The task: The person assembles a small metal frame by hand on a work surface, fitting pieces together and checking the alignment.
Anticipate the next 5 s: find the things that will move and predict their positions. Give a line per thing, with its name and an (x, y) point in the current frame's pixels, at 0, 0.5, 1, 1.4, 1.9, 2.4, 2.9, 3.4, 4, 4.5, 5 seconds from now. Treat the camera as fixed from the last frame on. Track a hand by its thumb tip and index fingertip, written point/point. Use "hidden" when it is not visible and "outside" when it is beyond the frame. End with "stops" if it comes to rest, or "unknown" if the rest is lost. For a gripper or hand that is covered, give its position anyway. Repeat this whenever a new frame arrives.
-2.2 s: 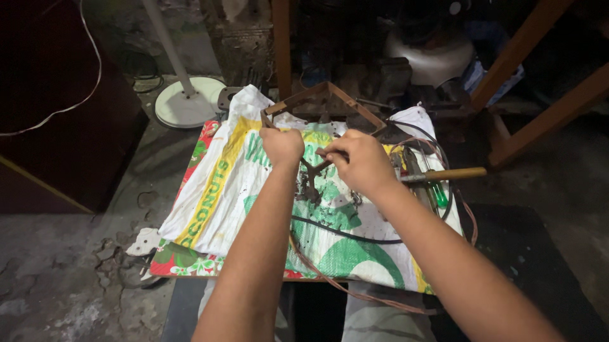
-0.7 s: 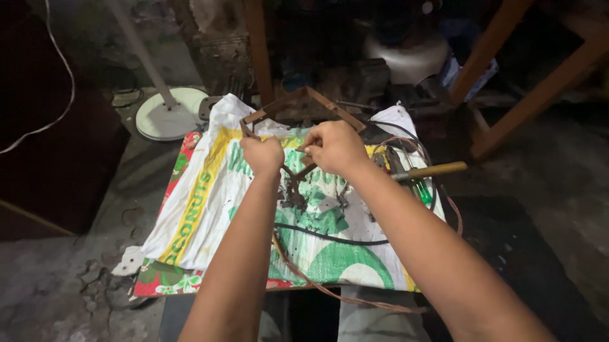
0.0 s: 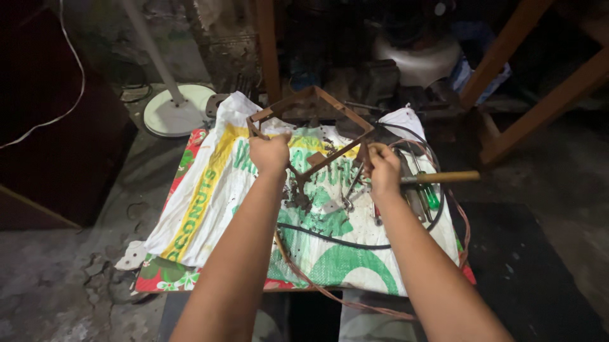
rusty metal frame: (310, 135) (313, 105) (299, 127) (299, 128) (309, 129) (317, 132) stops
small flat metal strip: (366, 155) (373, 162) (350, 161) (334, 179) (321, 195) (306, 186) (323, 175) (319, 173) (313, 176) (301, 176) (302, 178)
left hand: (288, 132)/(268, 136) (297, 106)/(288, 114) (289, 156)/(289, 171) (295, 169)/(292, 178) (299, 151)/(300, 165) (294, 148)/(294, 165) (294, 159)/(294, 171) (294, 163)/(293, 174) stops
right hand: (374, 150)/(369, 150) (382, 149)/(371, 156) (355, 146)/(358, 157) (329, 184)/(326, 176) (325, 199)/(322, 190) (320, 192)/(305, 184) (330, 180)/(320, 174) (321, 179)/(314, 176) (315, 176)/(307, 175) (300, 174)/(311, 180) (297, 177)/(306, 183)

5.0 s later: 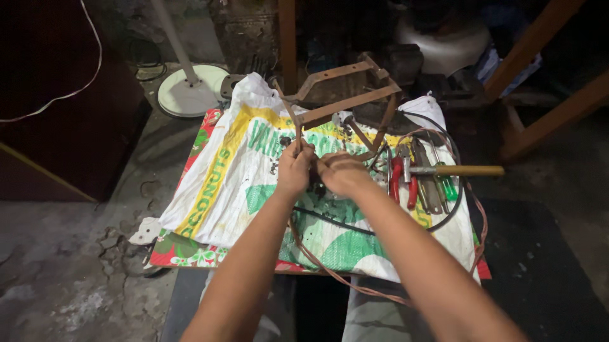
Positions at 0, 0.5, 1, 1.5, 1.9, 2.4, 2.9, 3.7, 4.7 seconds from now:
small flat metal strip: (317, 161) (324, 160) (325, 161) hidden hidden hidden (320, 162) (366, 133) (365, 142)
left hand: (309, 149)/(310, 156) (309, 148)/(307, 153) (310, 147)/(308, 153) (309, 148)/(309, 152) (312, 146)/(312, 154) (311, 145)/(310, 156) (311, 148)/(310, 159) (311, 148)/(310, 159) (348, 104)/(345, 93)
right hand: (313, 161)/(321, 168) (325, 162)/(332, 168) (323, 163)/(325, 168) (322, 158)/(326, 164) (323, 155)/(328, 164) (316, 162)/(321, 169) (320, 159)/(331, 170) (360, 148)/(362, 140) (368, 151)/(368, 150)

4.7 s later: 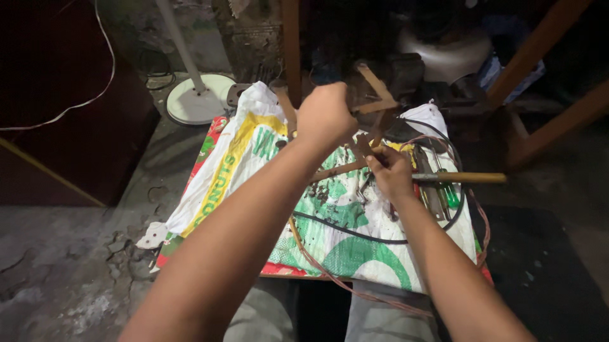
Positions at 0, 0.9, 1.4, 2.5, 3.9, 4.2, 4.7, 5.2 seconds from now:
rusty metal frame: (343, 122) (341, 83) (325, 130) (326, 124) (303, 129) (304, 128) (308, 115) (301, 121)
small flat metal strip: (365, 149) (400, 136) (398, 133) (395, 132) (356, 160) (354, 165) (350, 162) (347, 166)
left hand: (347, 112)/(344, 100) (314, 56)/(310, 75) (294, 124)/(265, 117) (294, 120)/(287, 127) (308, 173)/(288, 177) (334, 199)/(307, 181) (335, 138)/(341, 109) (338, 131)/(327, 139)
right hand: (368, 158)/(368, 157) (399, 145)/(397, 142) (395, 145)/(391, 142) (394, 144)/(391, 142) (359, 166)/(360, 155) (352, 171)/(356, 164) (351, 171)/(356, 160) (350, 172)/(353, 165)

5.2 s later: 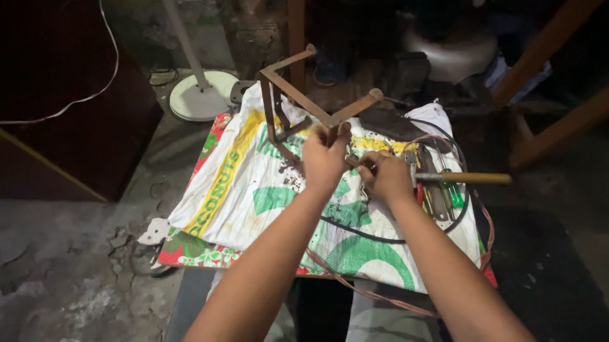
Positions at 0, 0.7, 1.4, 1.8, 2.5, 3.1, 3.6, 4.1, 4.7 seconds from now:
left hand: (349, 127)/(338, 135) (356, 134)/(351, 154) (356, 136)/(352, 153) (357, 137)/(352, 155) (356, 135)/(350, 155) (357, 137)/(356, 153) (355, 137)/(349, 156) (355, 136)/(351, 152) (356, 137)/(353, 152)
right hand: (360, 169)/(363, 161) (346, 162)/(347, 164) (340, 168)/(344, 167) (342, 166)/(342, 164) (348, 167)/(346, 166) (342, 163)/(342, 164) (345, 174)/(341, 170) (339, 169)/(341, 160) (341, 169)/(342, 170)

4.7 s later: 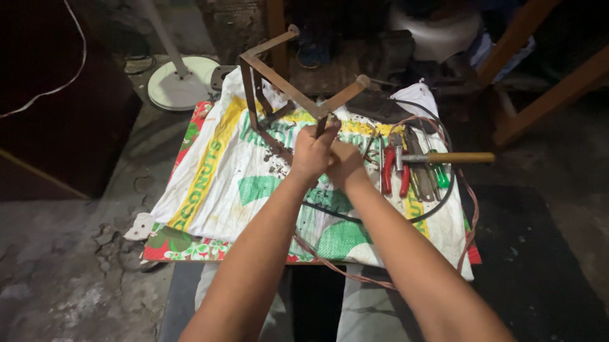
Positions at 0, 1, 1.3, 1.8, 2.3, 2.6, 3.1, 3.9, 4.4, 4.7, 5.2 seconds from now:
slim steel wrench: (367, 148) (367, 148) (367, 148) (369, 149) (417, 143) (417, 144) (425, 144) stops
right hand: (324, 159)/(325, 159) (328, 158)/(326, 157) (324, 168)/(324, 165) (366, 172)/(354, 163) (422, 152)/(400, 141) (416, 149)/(396, 139) (321, 170)/(325, 169) (329, 163)/(329, 164) (338, 163)/(337, 164) (326, 158)/(328, 156) (326, 155)/(329, 152)

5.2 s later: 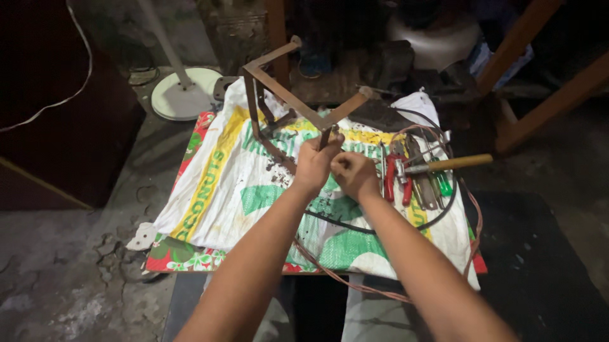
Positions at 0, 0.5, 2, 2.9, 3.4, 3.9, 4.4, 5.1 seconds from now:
rusty metal frame: (302, 112) (305, 113) (313, 105) (303, 114) (310, 119) stops
small flat metal strip: (343, 164) (346, 150) (354, 148) (365, 144) (356, 162) (348, 166) stops
left hand: (340, 139)/(339, 152) (290, 79)/(290, 72) (300, 84)/(297, 71) (301, 155)/(302, 142) (274, 129)/(272, 127) (282, 118)/(310, 138) (284, 118)/(311, 146) (286, 118)/(309, 146)
right hand: (331, 163)/(334, 161) (349, 155)/(349, 155) (355, 151)/(356, 152) (369, 151)/(369, 147) (348, 157)/(350, 155) (344, 169)/(345, 168) (345, 178)/(343, 175) (348, 179)/(338, 167)

